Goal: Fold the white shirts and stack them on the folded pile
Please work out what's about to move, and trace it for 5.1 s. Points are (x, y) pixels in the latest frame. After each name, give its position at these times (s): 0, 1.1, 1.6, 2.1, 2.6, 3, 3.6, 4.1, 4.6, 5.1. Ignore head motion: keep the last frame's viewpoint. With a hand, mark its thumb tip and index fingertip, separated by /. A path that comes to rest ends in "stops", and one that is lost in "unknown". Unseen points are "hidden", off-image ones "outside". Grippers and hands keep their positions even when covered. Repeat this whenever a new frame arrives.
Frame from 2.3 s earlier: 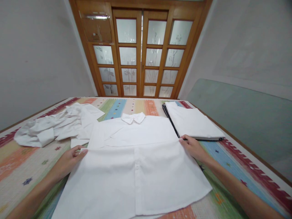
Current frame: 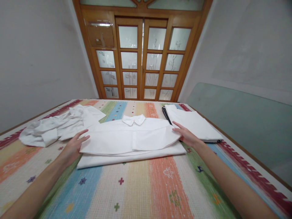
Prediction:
left hand: (92, 137)/(90, 130) (112, 138)/(110, 132) (104, 137)/(100, 131) (89, 146)/(85, 143) (91, 149)/(87, 145) (89, 155)/(87, 153) (89, 158)/(90, 157) (135, 129)/(135, 124) (131, 126)/(129, 121) (116, 126)/(112, 121)
right hand: (172, 130)/(171, 123) (156, 131)/(157, 126) (163, 128)/(164, 124) (176, 139)/(177, 134) (180, 142)/(178, 138) (180, 145)/(179, 143) (175, 142)/(174, 141) (138, 130)/(137, 125) (145, 125)/(146, 121) (152, 123)/(153, 119)

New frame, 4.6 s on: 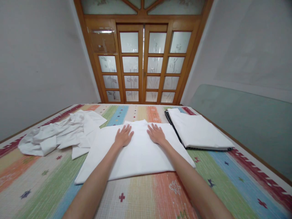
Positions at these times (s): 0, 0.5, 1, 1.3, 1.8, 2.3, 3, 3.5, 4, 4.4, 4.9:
left hand: (133, 132)/(131, 127) (117, 132)/(113, 126) (114, 133)/(110, 129) (113, 137)/(109, 132) (106, 158)/(106, 148) (84, 171)/(82, 163) (85, 178)/(76, 185) unknown
right hand: (148, 130)/(148, 126) (154, 129)/(156, 124) unknown

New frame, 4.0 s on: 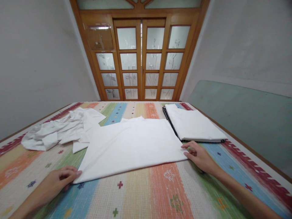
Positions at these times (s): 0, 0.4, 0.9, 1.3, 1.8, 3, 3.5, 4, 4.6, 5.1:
right hand: (184, 152)/(181, 149) (184, 150)/(181, 150) (185, 153)/(181, 154) (160, 151)/(158, 142) (157, 139)/(161, 131) (127, 127)/(128, 121) (129, 123)/(129, 119) (132, 123)/(135, 119) (134, 123)/(135, 120) (137, 120)/(137, 121)

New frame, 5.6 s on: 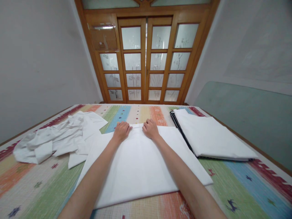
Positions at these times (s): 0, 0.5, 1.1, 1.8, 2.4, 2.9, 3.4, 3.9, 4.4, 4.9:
left hand: (131, 127)/(129, 130) (125, 127)/(130, 123) (126, 125)/(126, 127) (127, 126)/(126, 126) (126, 126)/(125, 127) (129, 133)/(133, 131) (153, 186)/(151, 162) (153, 193)/(158, 173) (122, 183)/(130, 167) (110, 149)/(109, 137)
right hand: (144, 126)/(144, 127) (147, 127)/(143, 126) (148, 123)/(148, 125) (148, 122)/(148, 124) (148, 124)/(146, 121) (138, 141)/(134, 133) (136, 142)/(136, 132) (134, 137)/(134, 127) (145, 137)/(145, 123) (156, 148)/(159, 127)

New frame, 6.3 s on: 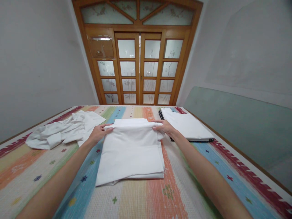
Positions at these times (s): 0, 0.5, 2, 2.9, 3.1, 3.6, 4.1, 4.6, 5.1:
left hand: (115, 129)/(113, 126) (114, 126)/(111, 124) (116, 134)/(114, 132) (132, 135)/(132, 130) (132, 135)/(132, 130) (130, 135)/(129, 129) (138, 139)/(135, 132) (137, 134)/(138, 129) (137, 134)/(138, 129)
right hand: (152, 129)/(151, 123) (155, 123)/(156, 121) (149, 134)/(148, 130) (136, 140)/(138, 134) (139, 135)/(142, 128) (150, 134)/(157, 128) (145, 139)/(148, 131) (140, 134)/(141, 128) (138, 142)/(139, 133)

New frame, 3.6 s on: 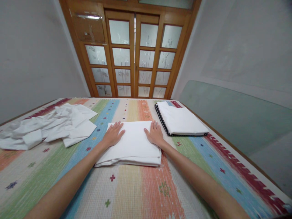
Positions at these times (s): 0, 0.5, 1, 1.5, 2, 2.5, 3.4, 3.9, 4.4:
white collared shirt: (132, 142) (132, 142) (132, 142) (132, 142) (132, 142) (130, 143) (130, 147) (130, 149) (129, 155)
left hand: (124, 131)/(123, 124) (132, 135)/(130, 127) (132, 129)/(132, 123) (132, 129)/(132, 124) (130, 128)/(130, 123) (123, 125)/(122, 125) (111, 143)/(108, 146) (114, 142)/(114, 146) (116, 149)/(118, 147)
right hand: (145, 129)/(152, 123) (140, 134)/(144, 126) (134, 129)/(136, 122) (132, 138)/(134, 128) (132, 158)/(130, 143) (141, 161)/(133, 151) (151, 150)/(149, 139) (149, 136)/(153, 141) (146, 145)/(147, 142)

